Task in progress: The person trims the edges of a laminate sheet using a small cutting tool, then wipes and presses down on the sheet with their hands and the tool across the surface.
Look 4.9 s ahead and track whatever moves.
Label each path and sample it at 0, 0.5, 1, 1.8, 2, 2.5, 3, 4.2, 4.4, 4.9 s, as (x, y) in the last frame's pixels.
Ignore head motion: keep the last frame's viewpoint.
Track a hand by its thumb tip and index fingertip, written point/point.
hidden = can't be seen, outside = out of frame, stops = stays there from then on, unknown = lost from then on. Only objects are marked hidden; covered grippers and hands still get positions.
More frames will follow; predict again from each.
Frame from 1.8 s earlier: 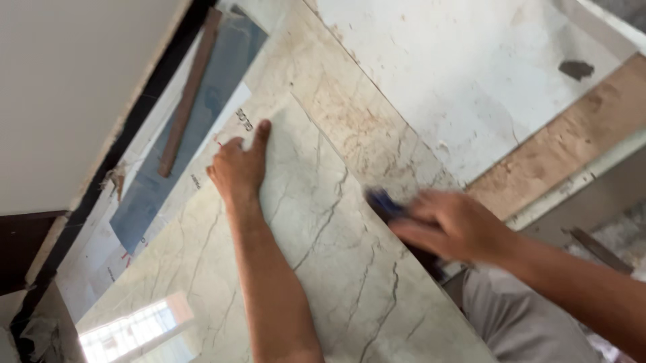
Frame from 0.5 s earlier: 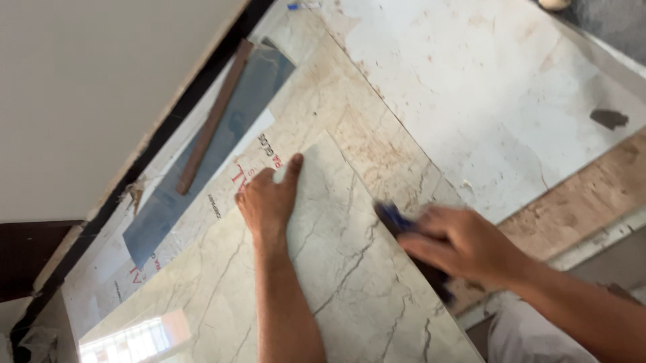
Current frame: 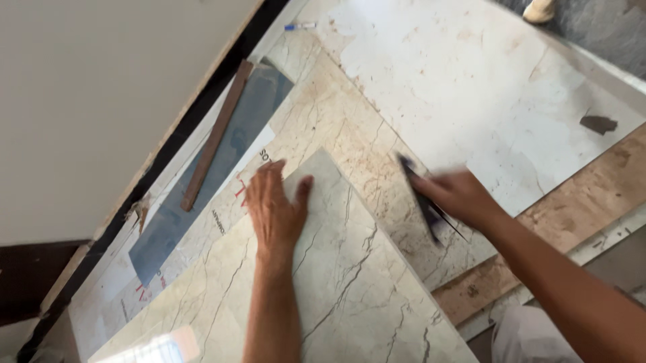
glossy cream marble-patterned laminate sheet: (283, 318) outside outside outside outside outside outside outside outside (267, 358)
small blue and black hand plane: (424, 200) outside outside outside outside outside outside (405, 238) (368, 208) (353, 180)
left hand: (311, 173)/(284, 164) (424, 261)/(385, 261) outside outside outside outside outside (298, 187)/(293, 198) stops
right hand: (416, 183)/(427, 206) outside outside outside outside outside outside (393, 231)/(419, 240) (353, 202)/(379, 212) (340, 175)/(361, 186)

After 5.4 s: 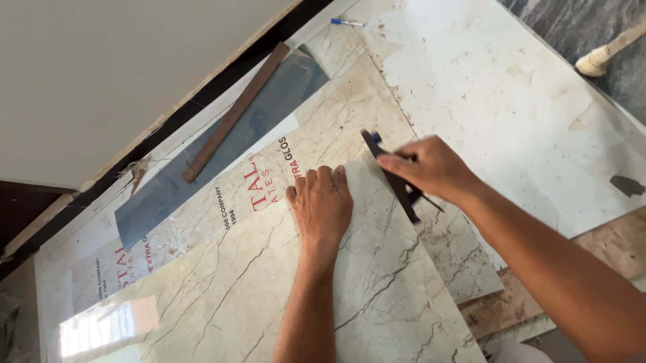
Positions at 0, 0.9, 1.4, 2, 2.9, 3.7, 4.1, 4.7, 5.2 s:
glossy cream marble-patterned laminate sheet: (283, 318) (313, 313) (335, 345) (323, 356) outside outside outside (257, 328) (254, 348)
small blue and black hand plane: (394, 175) (514, 358) (520, 357) (538, 348) outside outside outside outside outside
left hand: (340, 171)/(331, 182) (399, 198)/(369, 154) (445, 269)/(412, 235) outside outside outside outside outside outside/(250, 347)
right hand: (385, 169)/(399, 183) (516, 342)/(511, 352) (523, 335)/(514, 343) (542, 316)/(531, 327) outside outside outside outside outside

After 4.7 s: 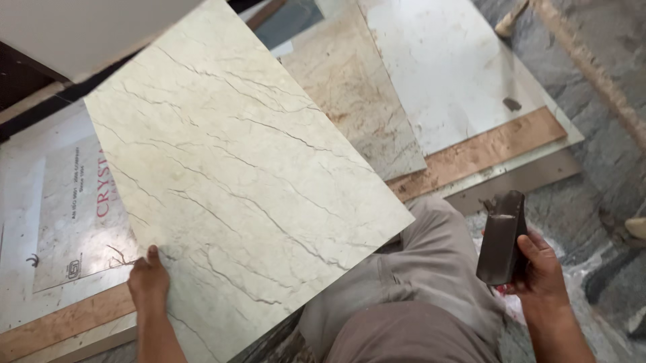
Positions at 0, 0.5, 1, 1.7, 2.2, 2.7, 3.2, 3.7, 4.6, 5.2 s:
glossy cream marble-patterned laminate sheet: (232, 182) (237, 164) (251, 153) (268, 143) (266, 138) (266, 146) (260, 143) (253, 146) (253, 139) (260, 136)
small blue and black hand plane: (502, 239) (436, 256) (428, 267) (429, 273) (392, 223) (366, 184) (401, 248) (424, 286) (401, 241) (385, 206)
left hand: (151, 247)/(150, 265) (267, 197)/(233, 167) (323, 190)/(290, 145) (327, 197)/(291, 150) (325, 196)/(289, 149) (326, 199)/(288, 154) (326, 198)/(285, 154) (325, 196)/(282, 154) (329, 197)/(286, 157) (327, 198)/(288, 156)
right hand: (521, 234)/(501, 221) (444, 251)/(437, 251) (424, 263)/(426, 266) (424, 270)/(421, 270) (392, 223)/(407, 234) (365, 183)/(373, 192) (403, 250)/(411, 258) (423, 287)/(422, 286) (403, 246)/(402, 242) (385, 209)/(386, 204)

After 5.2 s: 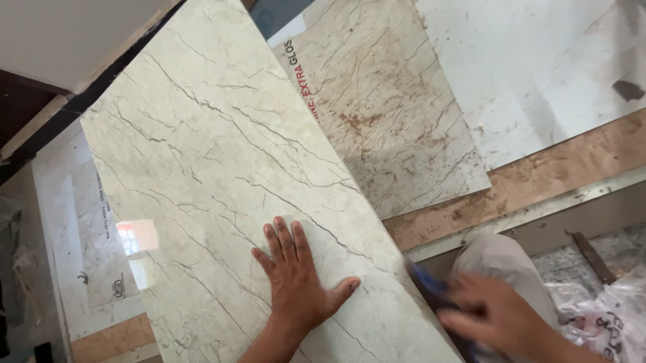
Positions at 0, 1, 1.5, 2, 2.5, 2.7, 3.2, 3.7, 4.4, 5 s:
glossy cream marble-patterned laminate sheet: (242, 207) (228, 232) (247, 250) (240, 248) (244, 228) (251, 230) (241, 217) (240, 218) (220, 187) (204, 183)
small blue and black hand plane: (444, 308) (553, 301) (514, 343) outside (480, 343) (415, 250) (455, 299) (432, 274) (365, 168) (293, 85)
left hand: (355, 279)/(289, 226) (470, 361)/(459, 330) outside/(462, 325) outside/(396, 297) outside/(400, 296) outside/(402, 295) (394, 286)/(343, 250) (308, 188)/(277, 175) (278, 137)/(235, 140) (278, 137)/(233, 139)
right hand: (445, 320)/(444, 300) (559, 292)/(556, 286) (519, 339)/(509, 330) outside (479, 349)/(485, 343) (412, 247)/(425, 247) (455, 304)/(458, 294) (434, 277)/(432, 269) (364, 168)/(378, 172) (290, 79)/(298, 86)

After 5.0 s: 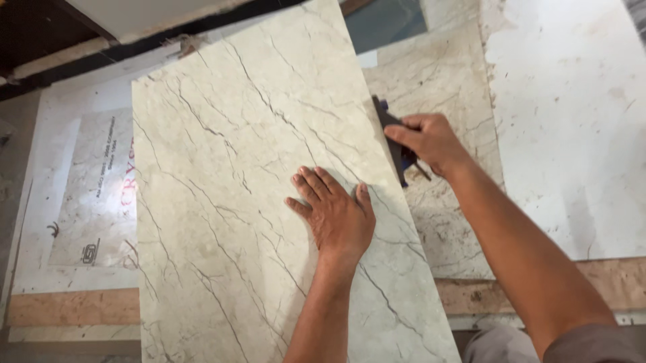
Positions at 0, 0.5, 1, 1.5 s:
glossy cream marble-patterned laminate sheet: (273, 202) (259, 200) (263, 199) (270, 200)
small blue and black hand plane: (392, 141) (427, 226) (452, 269) (406, 141)
left hand: (362, 185)/(315, 169) (358, 178)/(310, 163) (361, 177)/(316, 162) (371, 184)/(327, 163)
right hand: (393, 136)/(394, 143) (427, 220)/(433, 220) (447, 262)/(455, 251) (404, 131)/(404, 136)

